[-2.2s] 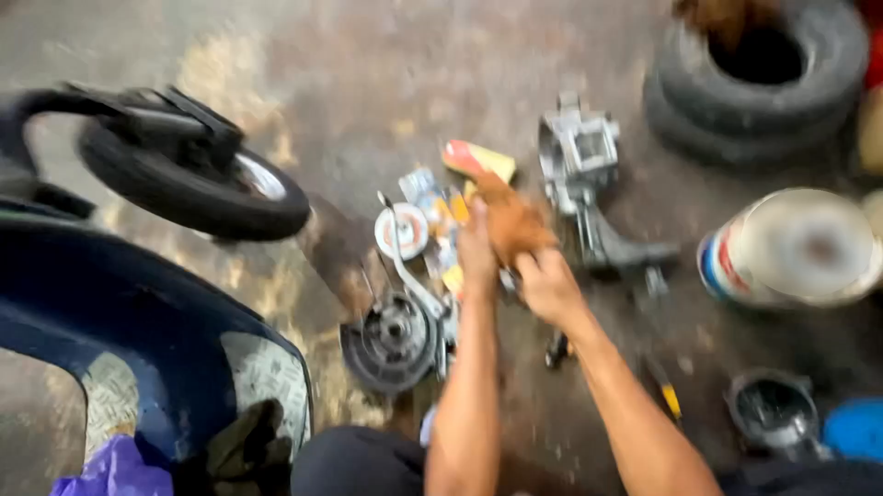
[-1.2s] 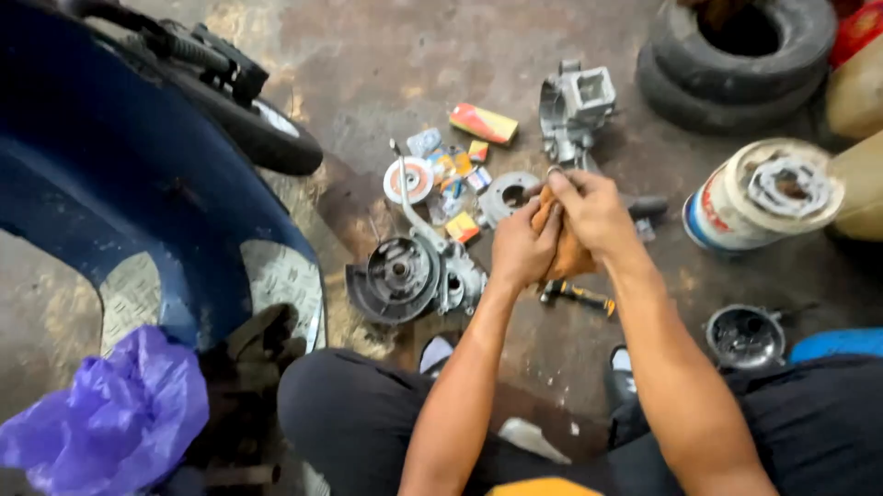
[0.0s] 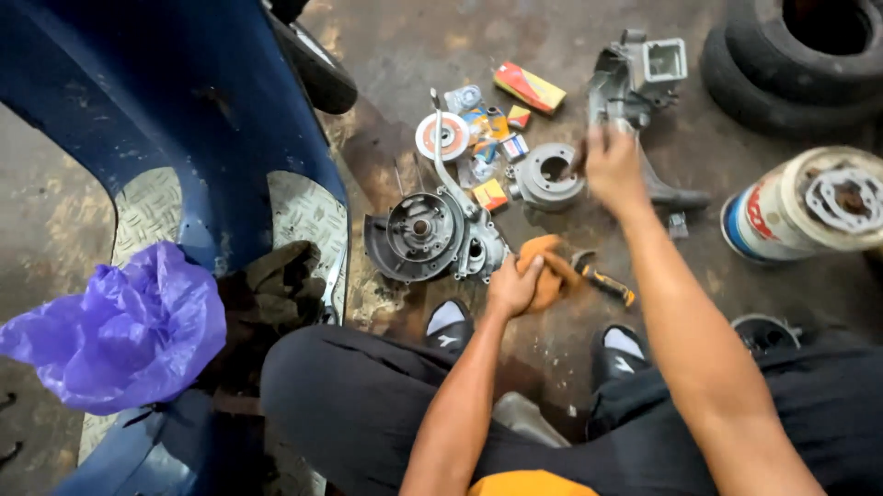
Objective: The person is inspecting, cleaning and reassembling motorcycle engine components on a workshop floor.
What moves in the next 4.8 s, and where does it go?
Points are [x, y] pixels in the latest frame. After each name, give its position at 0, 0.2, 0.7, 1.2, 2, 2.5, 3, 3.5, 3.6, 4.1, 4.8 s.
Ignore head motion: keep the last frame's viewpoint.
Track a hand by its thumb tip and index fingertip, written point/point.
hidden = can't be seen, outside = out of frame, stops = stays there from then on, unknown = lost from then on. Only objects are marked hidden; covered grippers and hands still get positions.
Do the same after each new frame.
orange cleaning rag: [548, 270] [534, 290] stops
steel combination wrench: [578, 160] [555, 193] [503, 178] [503, 205] [494, 202] [500, 209] [580, 168] [694, 278] [702, 309] [812, 331] [750, 225]
crankcase half with kick-start lever: [432, 236] [432, 236] [432, 236] [432, 205] [430, 206] [429, 209] [479, 160] [581, 143] [588, 159] [582, 201] [574, 195]
left hand: [540, 260]/[522, 263] [542, 280]/[520, 276] [422, 212]/[419, 220] [406, 243]/[407, 274] [432, 227]/[437, 248] [427, 233]/[432, 246] [458, 168]/[461, 184] [531, 136]/[508, 148] [539, 149]/[514, 157] [536, 202]/[507, 195] [529, 194]/[486, 183]
right hand: [594, 128]/[593, 145] [547, 188]/[548, 198] [493, 190]/[495, 189] [504, 211]/[499, 200] [501, 217]/[495, 200] [506, 221]/[499, 206] [599, 200]/[574, 202] [657, 299]/[668, 271] [671, 314]/[685, 308] [798, 279]/[748, 343] [799, 175]/[793, 163]

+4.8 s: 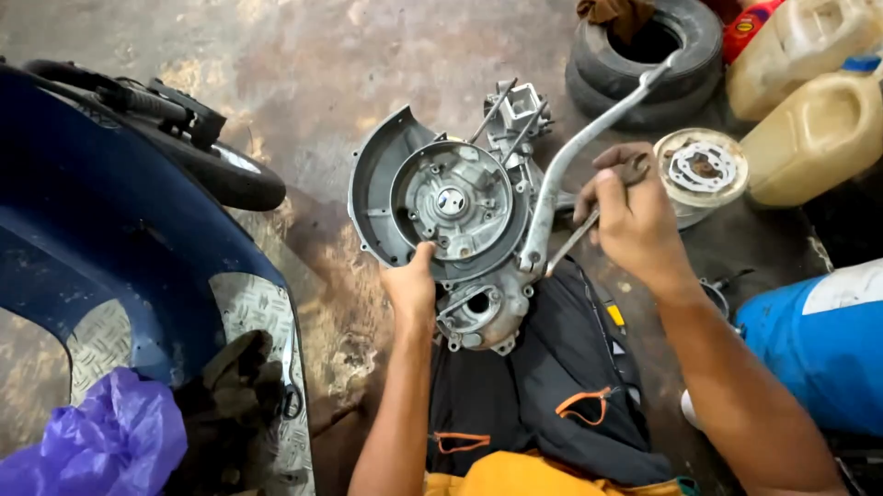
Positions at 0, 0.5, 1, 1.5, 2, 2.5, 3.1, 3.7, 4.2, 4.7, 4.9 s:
steel combination wrench: [590, 220] [586, 281] [557, 308] [573, 272] [586, 264] [638, 155] [660, 186] [559, 180] [553, 183] [556, 193] [657, 178]
crankcase half with kick-start lever: [459, 231] [452, 244] [449, 236] [453, 209] [462, 204] [461, 192] [451, 195] [457, 211] [463, 221] [469, 238] [472, 236]
left hand: [435, 239]/[402, 239] [429, 240]/[410, 256] [430, 243]/[418, 259] [437, 207]/[409, 224] [443, 215]/[430, 217] [446, 199]/[424, 202] [434, 198]/[399, 205] [442, 231]/[427, 239] [412, 151]/[408, 143] [528, 131]/[496, 120] [517, 127]/[491, 118]
right hand: [605, 176]/[600, 168] [597, 307]/[586, 301] [553, 335]/[541, 325] [573, 294]/[564, 296] [604, 268]/[582, 306] [604, 126]/[592, 163] [648, 156]/[618, 182] [521, 186]/[547, 182] [510, 190]/[545, 185] [521, 201]/[548, 189] [638, 158]/[614, 150]

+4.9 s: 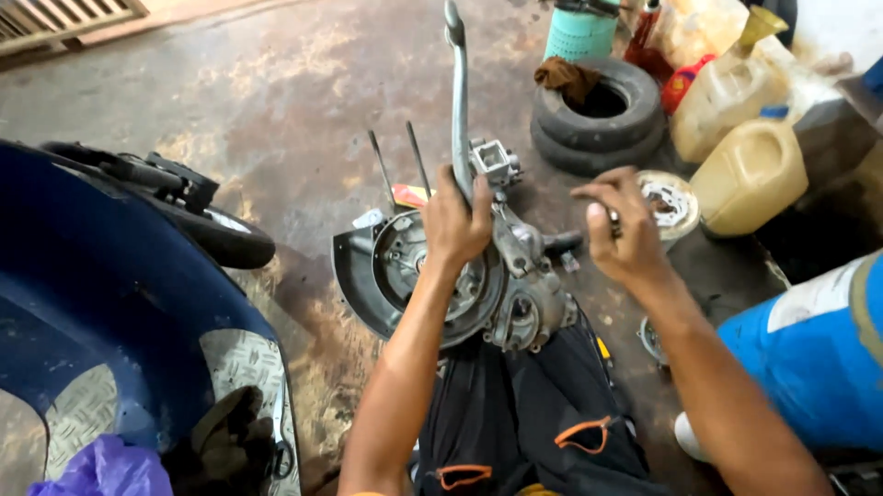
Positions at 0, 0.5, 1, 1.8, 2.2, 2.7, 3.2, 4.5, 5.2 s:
steel combination wrench: [611, 220] [632, 275] [582, 285] [567, 284] [568, 296] [568, 314] [567, 315] [574, 321] [617, 298]
crankcase half with kick-start lever: [453, 280] [453, 286] [453, 284] [450, 283] [453, 285] [476, 292] [473, 295] [451, 289] [452, 294]
left hand: [486, 181]/[463, 173] [499, 197]/[468, 178] [499, 192]/[465, 171] [489, 187]/[461, 171] [477, 181]/[458, 165] [530, 204]/[523, 205] [530, 208]/[522, 202] [522, 209]/[500, 192] [520, 203]/[504, 198]
right hand: [592, 204]/[572, 198] [670, 288]/[646, 275] [603, 311]/[603, 308] [579, 295]/[573, 302] [593, 328]/[584, 323] [576, 367]/[578, 370] [582, 368]/[593, 382] [582, 337]/[570, 352] [609, 293]/[612, 295]

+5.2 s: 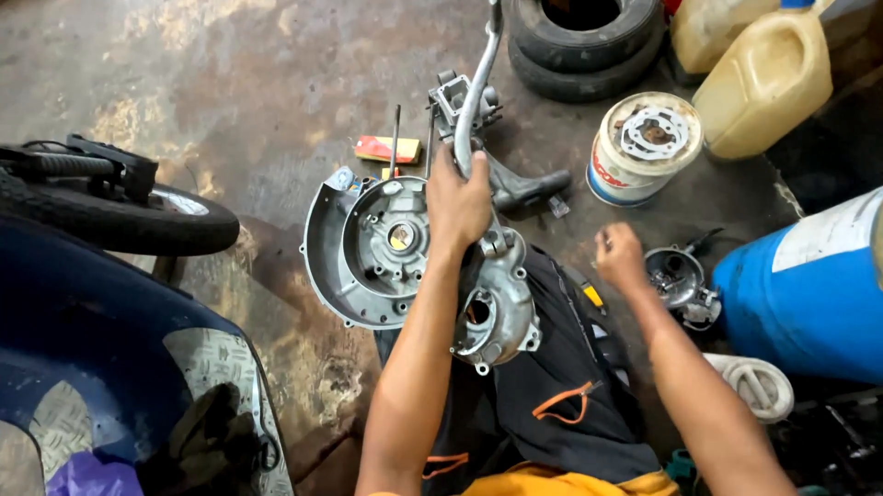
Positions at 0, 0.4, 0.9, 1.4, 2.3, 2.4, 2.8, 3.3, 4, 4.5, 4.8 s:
steel combination wrench: [607, 241] [602, 245] [594, 254] [575, 275] stops
crankcase half with kick-start lever: [419, 265] [420, 260] [423, 260] [422, 266] [419, 278] [423, 281] [391, 239] [372, 197] [359, 172] [419, 158] [457, 187]
left hand: [483, 154]/[467, 148] [478, 158]/[479, 153] [459, 179]/[460, 149] [327, 178]/[323, 176] [321, 172]/[315, 175] [326, 168]/[319, 177] [260, 101]/[257, 90] [259, 84]/[209, 70] [462, 196]/[431, 179] [382, 179]/[367, 151] [327, 186]/[346, 158]
right hand: [599, 236]/[602, 237] [567, 278]/[581, 273] [484, 67]/[471, 73] [582, 75]/[568, 99] [682, 156]/[678, 161] [600, 98]/[566, 87] [641, 22]/[622, 68] [629, 54]/[602, 114] [498, 53]/[469, 113] [526, 108]/[545, 60] [488, 125]/[556, 45]

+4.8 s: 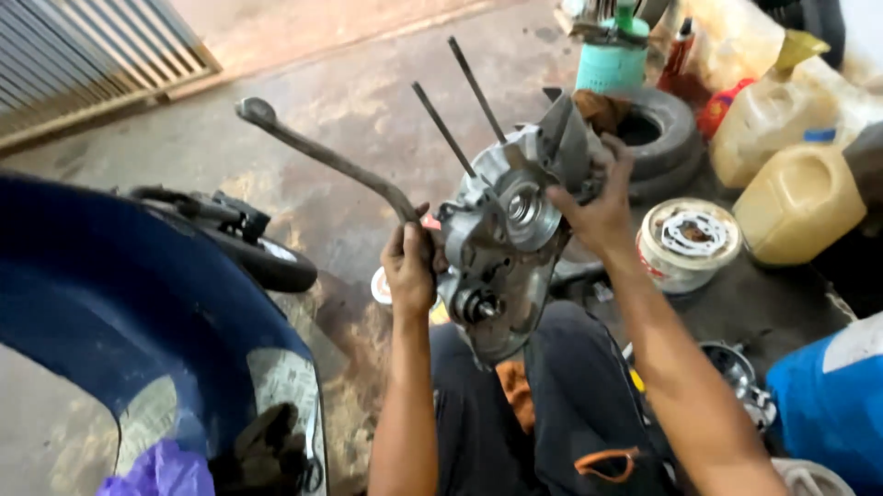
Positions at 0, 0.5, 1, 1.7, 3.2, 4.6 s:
crankcase half with kick-start lever: [513, 237] [527, 294] [532, 304] [543, 291] [554, 295] [559, 311]
left hand: [408, 226]/[425, 207] [446, 261]/[456, 252] [457, 238]/[458, 224] [384, 215]/[410, 225] [471, 178]/[462, 165] [496, 228]/[483, 239]
right hand: [544, 190]/[601, 136] [573, 269]/[618, 191] [471, 293]/[470, 253] [478, 266]/[486, 232] [512, 233]/[510, 233] [490, 247]/[499, 251]

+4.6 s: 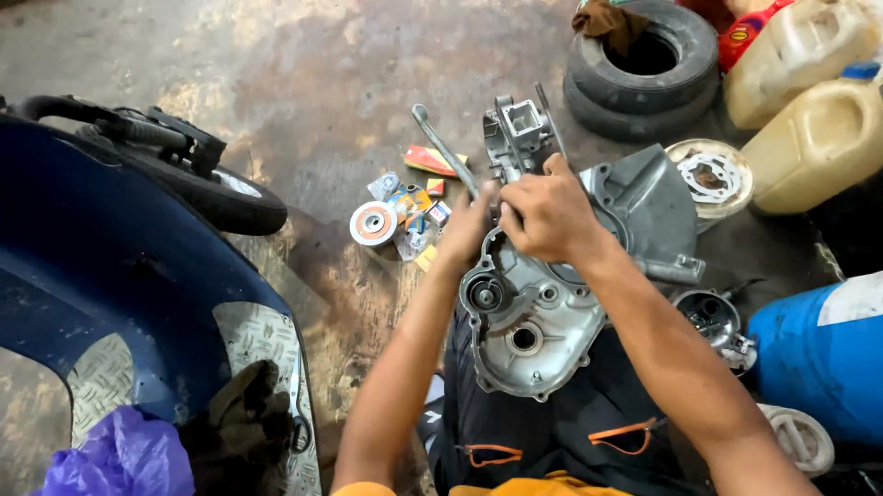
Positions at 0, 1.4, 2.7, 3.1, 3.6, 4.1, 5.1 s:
crankcase half with kick-start lever: [568, 276] [577, 250] [575, 254] [574, 257] [574, 260] stops
left hand: [504, 181]/[483, 191] [447, 126]/[457, 129] [494, 110]/[501, 100] [366, 189]/[400, 191] [485, 111]/[495, 95] [505, 117]/[513, 111] [406, 191]/[433, 196]
right hand: [501, 205]/[511, 209] [577, 101]/[640, 72] [565, 117]/[622, 92] [552, 132]/[638, 68] [563, 122]/[626, 95] [564, 122]/[624, 96] [568, 133]/[621, 108]

